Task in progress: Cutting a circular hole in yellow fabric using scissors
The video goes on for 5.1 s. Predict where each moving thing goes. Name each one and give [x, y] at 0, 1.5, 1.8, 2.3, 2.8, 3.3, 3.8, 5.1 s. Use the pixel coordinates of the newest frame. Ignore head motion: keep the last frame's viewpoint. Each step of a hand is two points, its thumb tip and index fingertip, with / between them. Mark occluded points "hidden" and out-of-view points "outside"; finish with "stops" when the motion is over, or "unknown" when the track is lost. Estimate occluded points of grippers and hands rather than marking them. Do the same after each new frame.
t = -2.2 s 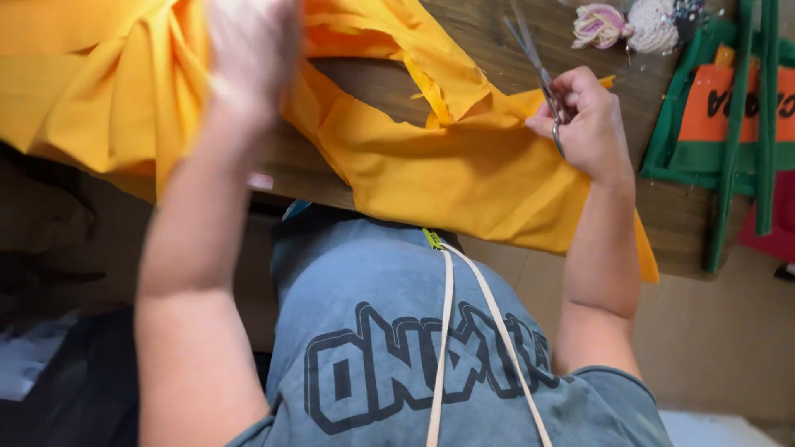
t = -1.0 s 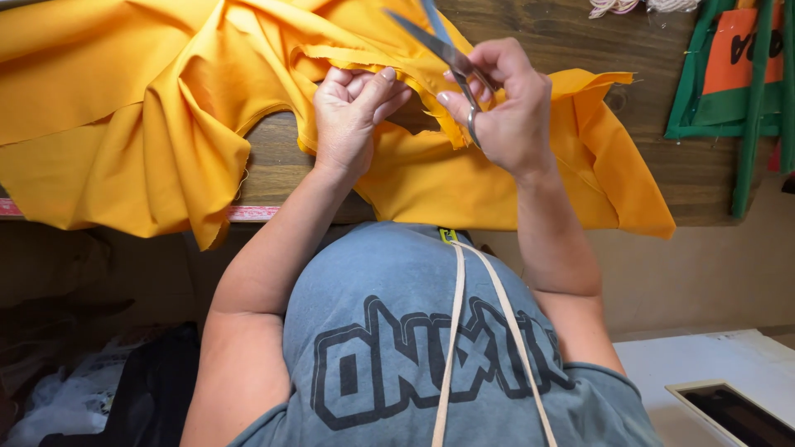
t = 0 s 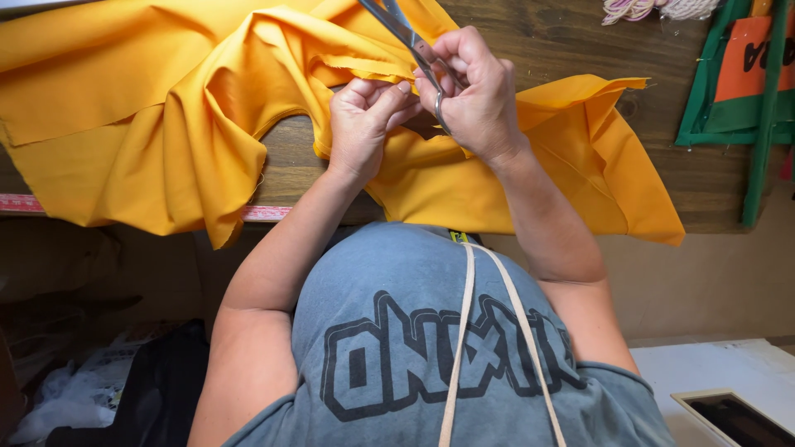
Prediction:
yellow fabric: [311, 99] [322, 109] [320, 108] [325, 110] stops
metal scissors: [421, 50] [492, 139] [520, 141] [515, 141] [512, 140] [525, 142] [525, 143] [496, 131]
left hand: [404, 86]/[401, 82] [422, 83]/[418, 89] [419, 79]/[417, 79] [430, 88]/[416, 79] [427, 89]/[401, 79] [430, 88]/[407, 79] [432, 88]/[402, 83] [431, 89]/[402, 91]
right hand: [416, 71]/[437, 63] [504, 149]/[514, 148] [537, 151]/[544, 148] [532, 142]/[539, 145] [529, 143]/[536, 144] [554, 145]/[550, 146] [556, 149]/[551, 148] [518, 135]/[522, 138]

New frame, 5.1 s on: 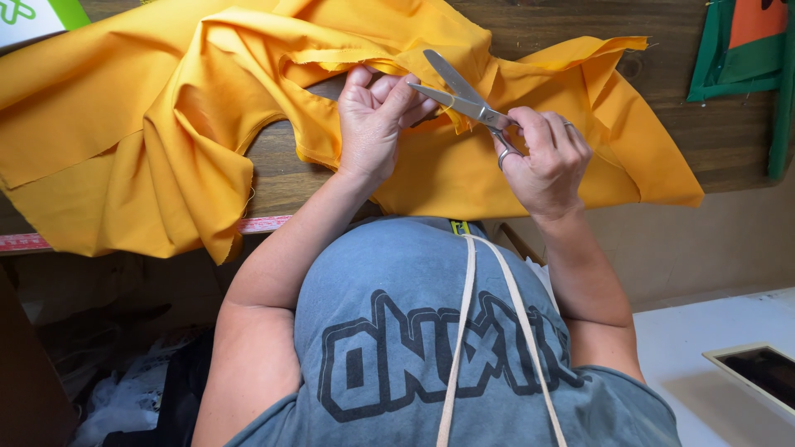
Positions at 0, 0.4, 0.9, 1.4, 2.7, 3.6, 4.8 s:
metal scissors: [484, 114] [483, 113] [476, 107] [476, 105] [473, 99] [472, 95] [465, 96]
left hand: [410, 79]/[380, 84] [415, 79]/[382, 82] [415, 79]/[379, 89] [420, 88]/[388, 85] [421, 93]/[413, 94] [426, 93]/[429, 89] [419, 95]/[414, 101]
right hand: [508, 116]/[512, 120] [506, 114]/[510, 117] [503, 105]/[505, 107] [509, 98]/[505, 105] [478, 97]/[505, 102] [524, 89]/[514, 100] [515, 82]/[509, 98]

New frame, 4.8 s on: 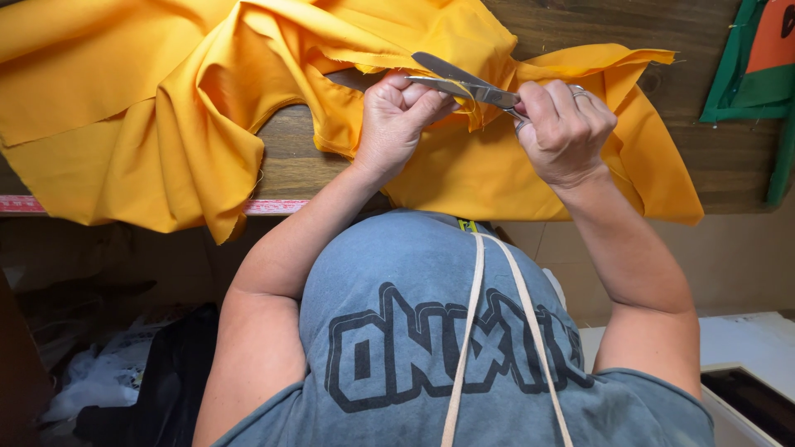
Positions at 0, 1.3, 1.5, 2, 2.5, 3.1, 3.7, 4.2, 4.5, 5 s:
yellow fabric: [323, 99] [319, 100] [317, 101] [314, 103] [302, 96] [299, 90] [302, 89] [294, 93] stops
metal scissors: [487, 94] [479, 90] [557, 54] [452, 52] [463, 74] [478, 66] [470, 62] [453, 53] [461, 55] [469, 50]
left hand: [441, 90]/[436, 95] [437, 89]/[435, 84] [434, 86]/[417, 90] [424, 86]/[415, 78] [374, 70]/[379, 88] [377, 67]/[384, 68] [385, 67]/[391, 66] [352, 53]/[380, 51] [347, 57]/[389, 52] [372, 69]/[392, 58]
right hand: [540, 85]/[531, 100] [530, 85]/[520, 100] [517, 84]/[541, 85] [448, 91]/[455, 68] [493, 89]/[493, 72] [537, 49]/[520, 60] [504, 46]/[508, 49] [494, 24]/[494, 31] [497, 28]/[504, 43] [509, 26]/[511, 45]

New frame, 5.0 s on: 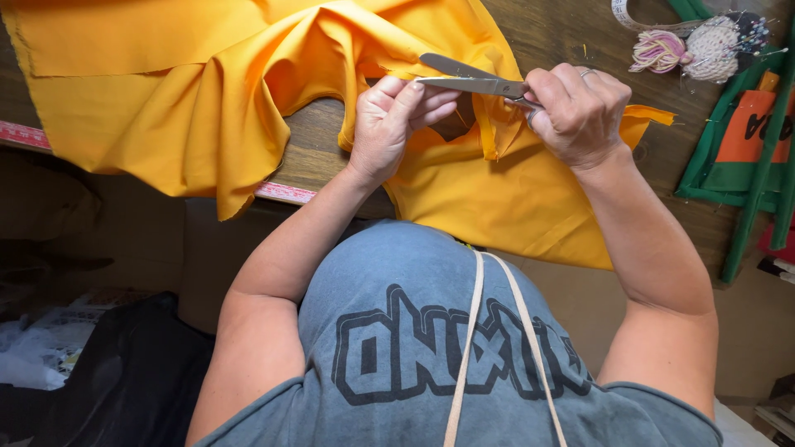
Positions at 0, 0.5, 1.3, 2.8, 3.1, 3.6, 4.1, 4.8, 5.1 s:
yellow fabric: [345, 87] [346, 90] [348, 90] [319, 103] [371, 117] [372, 107] [354, 85] stops
metal scissors: [504, 87] [505, 90] [497, 84] [502, 101] [540, 101] [487, 104] [487, 123] [492, 128] [490, 122]
left hand: [420, 83]/[438, 78] [433, 93]/[450, 87] [432, 95]/[448, 85] [412, 43]/[420, 32] outside/[480, 22] [419, 7]/[416, 6] [440, 75]/[451, 84] [451, 109]/[452, 77] [456, 107]/[448, 85]
right hand: [544, 73]/[541, 90] [548, 73]/[546, 88] [487, 105]/[527, 77] [492, 118]/[525, 111] [514, 137]/[548, 108] [475, 138]/[494, 126] [474, 152]/[503, 146] [487, 134]/[513, 135] [493, 134]/[510, 134]

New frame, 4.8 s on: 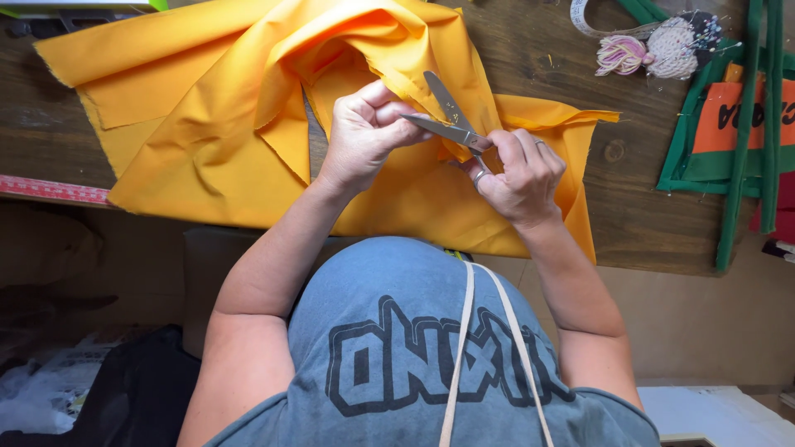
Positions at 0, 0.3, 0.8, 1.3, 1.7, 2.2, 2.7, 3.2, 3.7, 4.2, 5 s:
metal scissors: [468, 138] [466, 132] [480, 154] [490, 150] [485, 140] [477, 136] [476, 131] [476, 127] [478, 126] [483, 130] [471, 139]
left hand: [425, 124]/[423, 93] [429, 121]/[420, 101] [424, 100]/[439, 93] [440, 109]/[441, 105] [429, 102]/[432, 101] [430, 105]/[432, 108] [428, 107]/[427, 113] [430, 109]/[437, 101] [427, 109]/[440, 97] [421, 111]/[441, 96] [430, 121]/[435, 108]
right hand: [465, 144]/[489, 143] [470, 143]/[486, 142] [464, 172]/[492, 159] [478, 166]/[505, 154] [479, 152]/[499, 148] [478, 146]/[494, 143] [482, 147]/[492, 141] [482, 141]/[493, 134] [503, 122]/[500, 132] [513, 135]/[512, 136] [467, 159]/[485, 155]

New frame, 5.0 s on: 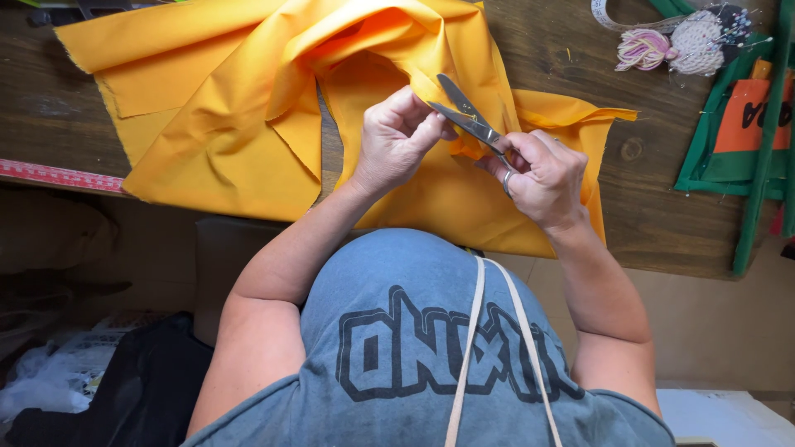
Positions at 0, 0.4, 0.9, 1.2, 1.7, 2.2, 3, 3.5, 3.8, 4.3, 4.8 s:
yellow fabric: [345, 112] [342, 114] [341, 110] [343, 109] [346, 106] [343, 109] [344, 113] [346, 113] [342, 111] [326, 105] [331, 103]
metal scissors: [484, 133] [486, 134] [485, 129] [490, 127] [492, 123] [492, 122] [498, 121] [491, 122] [492, 122] [496, 120] [502, 121]
left hand: [444, 114]/[449, 101] [438, 90]/[436, 96] [423, 87]/[415, 93] [428, 91]/[429, 94] [429, 101]/[440, 93] [428, 103]/[438, 102] [434, 110]/[443, 100] [446, 117]/[451, 112] [412, 87]/[421, 89] [408, 92]/[398, 88] [413, 94]/[404, 90]
right hand: [480, 153]/[499, 150] [479, 191]/[487, 176] [490, 145]/[502, 147] [494, 131]/[508, 137] [501, 119]/[522, 133] [524, 122]/[525, 128] [549, 143]/[533, 128] [493, 131]/[522, 124] [482, 139]/[518, 132] [502, 122]/[532, 129] [556, 132]/[539, 127]

